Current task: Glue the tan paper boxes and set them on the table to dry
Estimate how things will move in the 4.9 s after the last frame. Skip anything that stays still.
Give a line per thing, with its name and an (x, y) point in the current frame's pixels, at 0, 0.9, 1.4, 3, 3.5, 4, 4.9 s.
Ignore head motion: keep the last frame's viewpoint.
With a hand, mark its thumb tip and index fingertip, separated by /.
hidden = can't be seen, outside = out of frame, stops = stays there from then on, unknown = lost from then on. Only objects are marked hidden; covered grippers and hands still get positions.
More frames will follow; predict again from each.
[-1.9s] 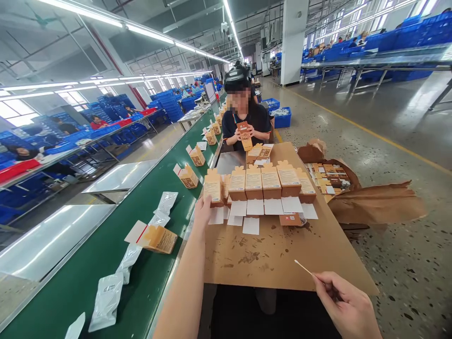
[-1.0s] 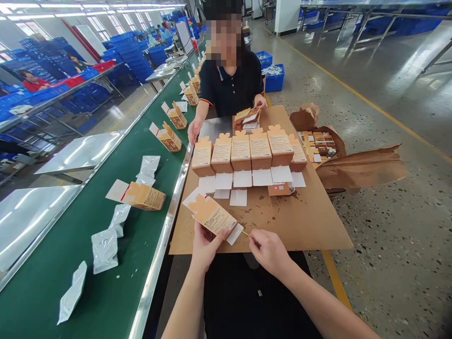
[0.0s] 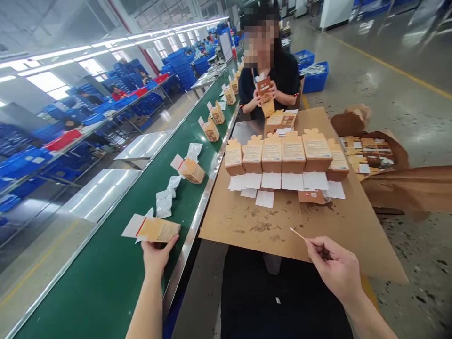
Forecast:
cotton glue swab: (299, 235) (316, 243) (273, 242) (320, 238) (342, 207) (322, 198) (267, 242)
tan paper box: (157, 231) (205, 140) stops
tan paper box: (234, 156) (232, 157) (243, 209) (158, 220) (193, 160) stops
tan paper box: hidden hidden hidden (231, 158) (231, 158) (231, 173) (231, 211)
left hand: (175, 233)/(151, 235) (231, 155)/(227, 161) (246, 219)/(237, 210) (175, 222)/(146, 224) (189, 194)/(176, 192) unknown
right hand: (303, 240)/(305, 251) (325, 249)/(323, 260) (282, 247)/(280, 260) (326, 243)/(325, 254) (351, 218)/(351, 226) (329, 205)/(332, 212) (279, 249)/(276, 260)

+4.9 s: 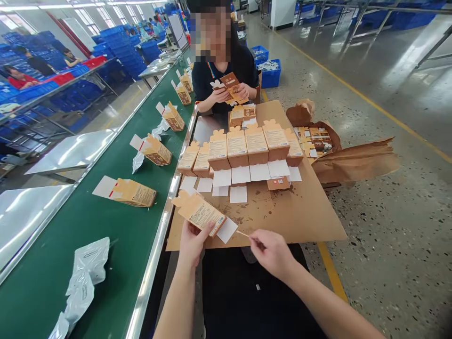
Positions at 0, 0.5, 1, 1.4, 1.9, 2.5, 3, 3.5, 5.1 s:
cotton glue swab: (243, 234) (248, 228) (264, 227) (273, 223) (280, 222) (287, 224) (290, 184) (279, 218) (274, 224)
tan paper box: (201, 213) (208, 218) (219, 225) (134, 242) (110, 225) stops
tan paper box: hidden hidden hidden hidden (195, 158) (193, 175) (211, 215) (214, 214) (115, 250)
left hand: (212, 219)/(201, 212) (221, 230)/(204, 218) (228, 237)/(209, 229) (178, 233)/(150, 238) (140, 237)/(97, 252) (189, 182)/(186, 178) (214, 219)/(208, 210) (221, 220)/(212, 213) (147, 239)/(105, 254)
right hand: (255, 238)/(253, 250) (256, 232)/(257, 244) (269, 231)/(271, 245) (279, 229)/(279, 235) (285, 228)/(286, 235) (297, 229)/(294, 239) (291, 188)/(298, 192) (282, 220)/(282, 230) (280, 228)/(279, 238)

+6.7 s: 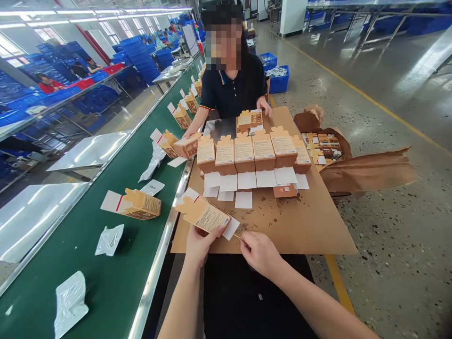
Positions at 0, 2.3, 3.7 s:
cotton glue swab: (239, 237) (293, 193) (269, 231)
tan paper box: (206, 216) (171, 142) (171, 142)
tan paper box: hidden (203, 142) (221, 230)
left hand: (222, 224)/(211, 217) (196, 146)/(195, 154) (230, 240)/(205, 231)
right hand: (245, 241)/(246, 252) (295, 197)/(300, 202) (277, 237)/(276, 248)

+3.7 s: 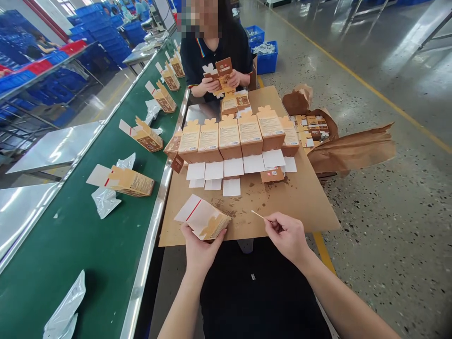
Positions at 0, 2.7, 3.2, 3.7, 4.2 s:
cotton glue swab: (259, 216) (293, 176) (263, 219) (234, 219) (254, 217)
tan paper box: (207, 220) (128, 122) stops
tan paper box: hidden (177, 240) (174, 223) (188, 217) (206, 220)
left hand: (221, 228)/(196, 222) (162, 296)/(192, 223) (183, 229)/(182, 213) (207, 218)/(193, 211) (220, 223)/(197, 215)
right hand: (266, 221)/(266, 231) (295, 180)/(299, 186) (270, 223)/(269, 230) (240, 223)/(242, 233) (260, 220)/(261, 230)

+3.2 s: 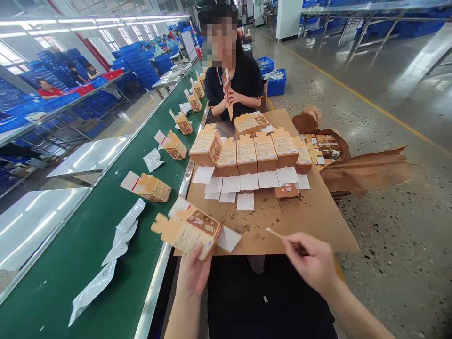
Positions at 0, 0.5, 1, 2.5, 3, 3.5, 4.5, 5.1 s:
cotton glue swab: (275, 234) (245, 233) (266, 232) (293, 230) (301, 195) (310, 195) (270, 232) (284, 231)
tan paper box: (192, 232) (205, 227) (223, 231) (166, 178) stops
tan paper box: (206, 147) (206, 147) (206, 147) hidden (176, 177) (204, 223) (223, 233) (146, 241)
left hand: (198, 239)/(195, 223) (220, 230)/(205, 222) (231, 236)/(209, 226) unknown
right hand: (284, 239)/(282, 247) (251, 238)/(254, 248) (272, 236)/(273, 246) (300, 235)/(299, 245) (306, 200)/(311, 208) (312, 202)/(315, 208) (277, 237)/(278, 247) (288, 236)/(290, 247)

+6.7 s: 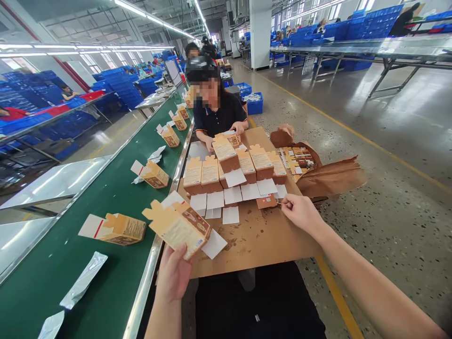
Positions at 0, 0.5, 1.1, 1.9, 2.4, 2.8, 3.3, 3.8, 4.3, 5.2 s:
cotton glue swab: (280, 203) (293, 214) (240, 251) (271, 241) (281, 238) (280, 238) (300, 221) (281, 200) (262, 240) (261, 243)
tan paper box: (180, 226) (201, 233) (203, 236) (143, 255) (111, 245) stops
tan paper box: (226, 153) (226, 153) (226, 153) (226, 153) (226, 153) (226, 153) (198, 178) (188, 242) (198, 235) (211, 247)
left hand: (185, 238)/(183, 224) (212, 243)/(202, 236) (217, 249)/(201, 239) (170, 257)/(140, 263) unknown
right hand: (282, 206)/(287, 210) (295, 218)/(298, 226) (247, 254)/(250, 267) (275, 245)/(278, 255) (286, 244)/(289, 253) (286, 244)/(286, 253) (305, 226)/(305, 236) (280, 204)/(287, 208) (269, 243)/(270, 252) (268, 249)/(271, 262)

